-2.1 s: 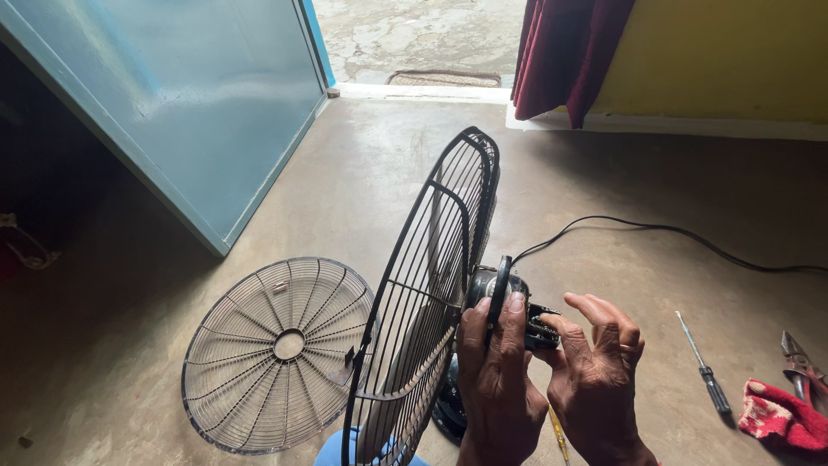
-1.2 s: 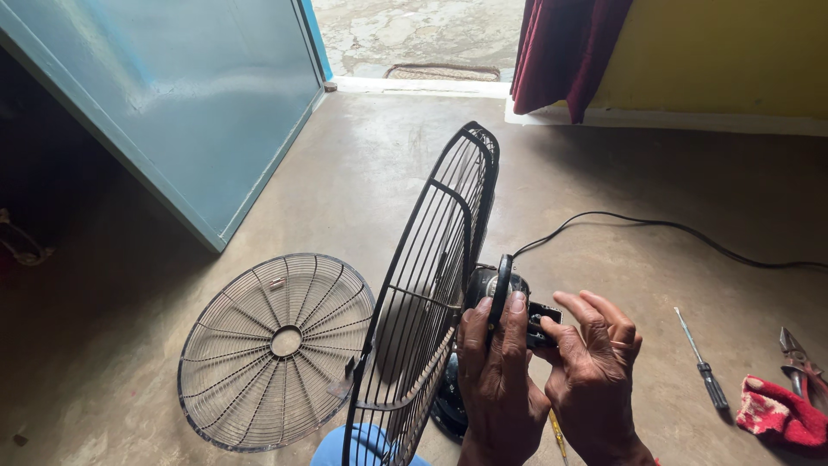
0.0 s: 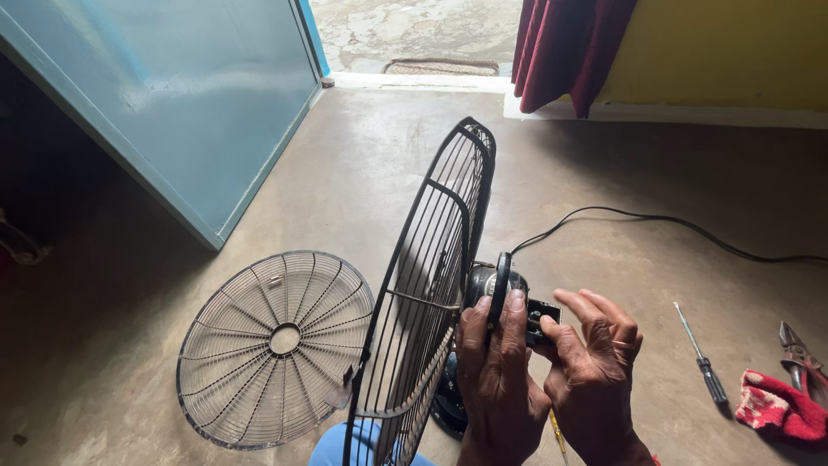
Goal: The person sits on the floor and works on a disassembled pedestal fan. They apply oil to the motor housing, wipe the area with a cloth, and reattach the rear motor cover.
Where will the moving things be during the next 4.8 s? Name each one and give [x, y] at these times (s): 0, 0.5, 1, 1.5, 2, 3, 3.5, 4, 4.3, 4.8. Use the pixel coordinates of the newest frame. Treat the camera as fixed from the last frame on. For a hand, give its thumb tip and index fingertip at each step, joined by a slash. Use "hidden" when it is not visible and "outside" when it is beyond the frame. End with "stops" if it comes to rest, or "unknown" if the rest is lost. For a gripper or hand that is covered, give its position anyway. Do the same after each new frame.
left hand: [544, 343]/[516, 305] [545, 342]/[517, 303] [537, 339]/[509, 303] [518, 344]/[509, 304] [516, 344]/[509, 307] [514, 342]/[510, 304] stops
right hand: [548, 348]/[541, 324] [537, 348]/[541, 320] [537, 349]/[540, 324] [538, 350]/[540, 325] [544, 351]/[548, 332] [540, 353]/[548, 340] [537, 356]/[546, 340] [541, 356]/[550, 327] [535, 357]/[543, 342] [539, 361]/[545, 340]

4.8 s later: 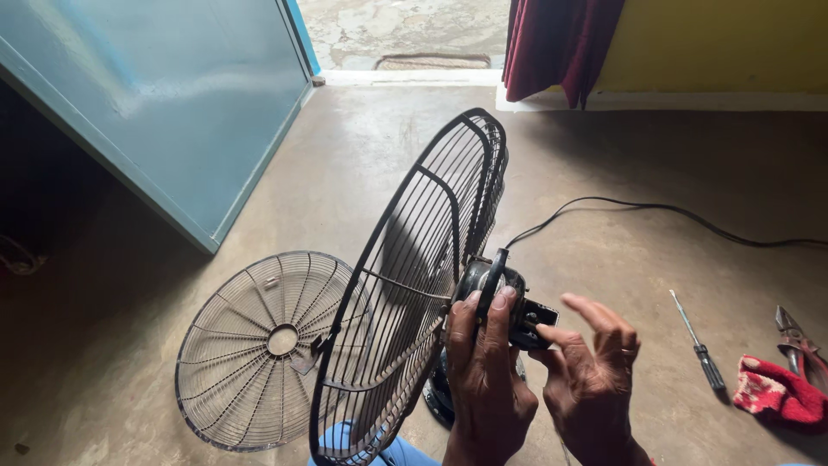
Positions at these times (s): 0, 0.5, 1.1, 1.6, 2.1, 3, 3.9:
black pedestal fan: [433, 298] [430, 294] [427, 294] [432, 294] [429, 293] [431, 294] [357, 275]
left hand: [505, 337]/[503, 296] [511, 337]/[501, 295] [507, 334]/[496, 293] [508, 336]/[497, 294] [508, 337]/[497, 295] [511, 339]/[501, 297] [720, 386]/[717, 342]
right hand: [537, 352]/[541, 330] [538, 343]/[539, 317] [535, 342]/[536, 330] [542, 341]/[544, 316] [537, 342]/[537, 318] [538, 346]/[541, 332] [701, 366]/[706, 337]

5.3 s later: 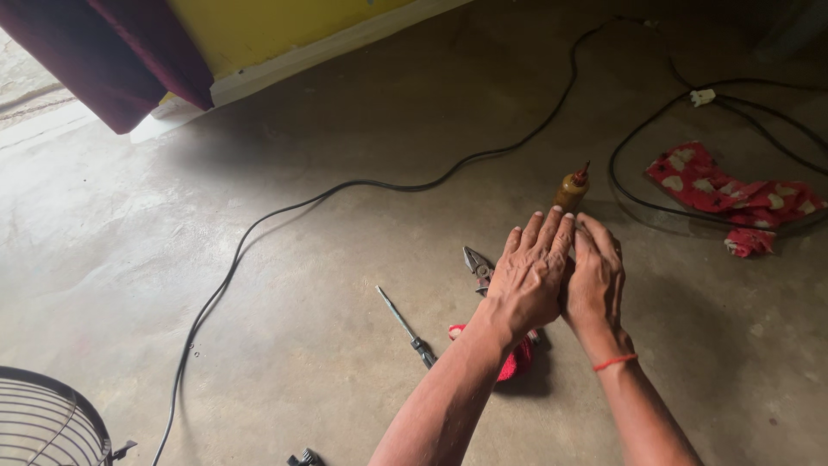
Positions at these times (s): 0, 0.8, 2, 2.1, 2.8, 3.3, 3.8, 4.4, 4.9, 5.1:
black pedestal fan: [45, 425] [45, 425] [45, 425] [45, 425] [45, 425] [45, 425] [45, 425] [172, 340] [155, 372] [157, 384]
small oil bottle with red nozzle: [571, 190] [609, 200] [490, 278] [450, 298] outside outside outside outside outside [191, 458]
left hand: [557, 278]/[567, 212] [567, 279]/[595, 208] [470, 360]/[460, 271] [444, 387]/[420, 300] outside outside outside outside outside outside
right hand: [568, 245]/[574, 221] [580, 216]/[599, 213] [494, 281]/[489, 272] [452, 316]/[437, 302] outside outside outside outside outside/[180, 440] outside/[191, 427]

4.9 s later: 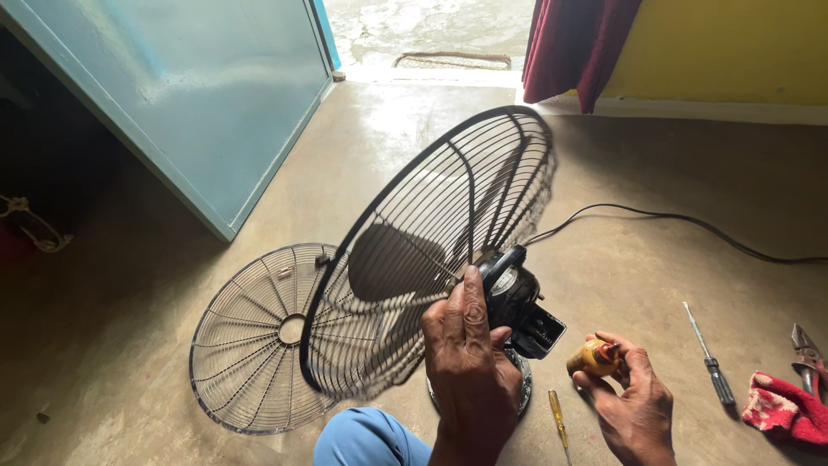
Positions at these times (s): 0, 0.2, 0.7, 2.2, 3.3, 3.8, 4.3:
black pedestal fan: [453, 278] [451, 286] [448, 293] [436, 296] [442, 299] stops
small oil bottle with red nozzle: [594, 359] [590, 351] [576, 344] [566, 354] hidden hidden hidden
left hand: [493, 340]/[473, 272] [505, 337]/[480, 280] [505, 338]/[504, 273] [523, 336]/[519, 261] [549, 337]/[519, 268] [554, 335]/[522, 269] [553, 328]/[526, 269]
right hand: [576, 378]/[602, 336] [572, 369]/[598, 332] [558, 359]/[578, 329] [555, 369]/[571, 337] [556, 335]/[555, 308] [551, 334]/[558, 323] [550, 333]/[553, 312]

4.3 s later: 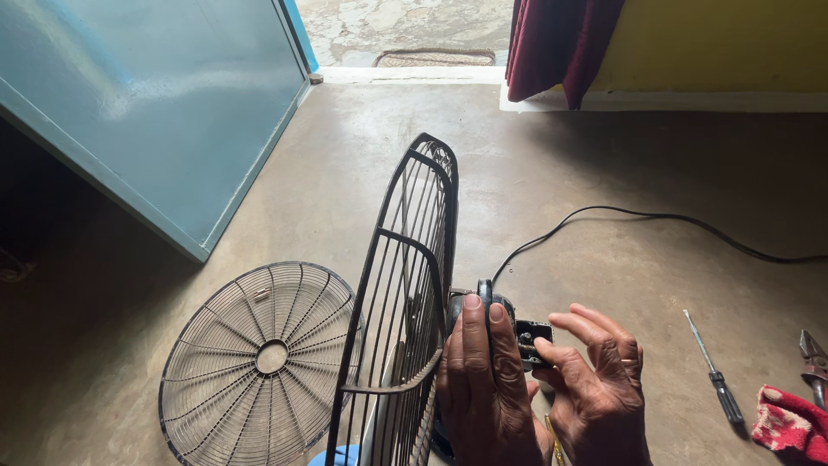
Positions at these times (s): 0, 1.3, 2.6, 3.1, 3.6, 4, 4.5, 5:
right hand: [533, 371]/[534, 349] [545, 363]/[535, 342] [534, 363]/[535, 342] [537, 362]/[534, 344] [535, 365]/[537, 348] [529, 368]/[538, 349] [538, 362]/[541, 322] [531, 364]/[539, 346]

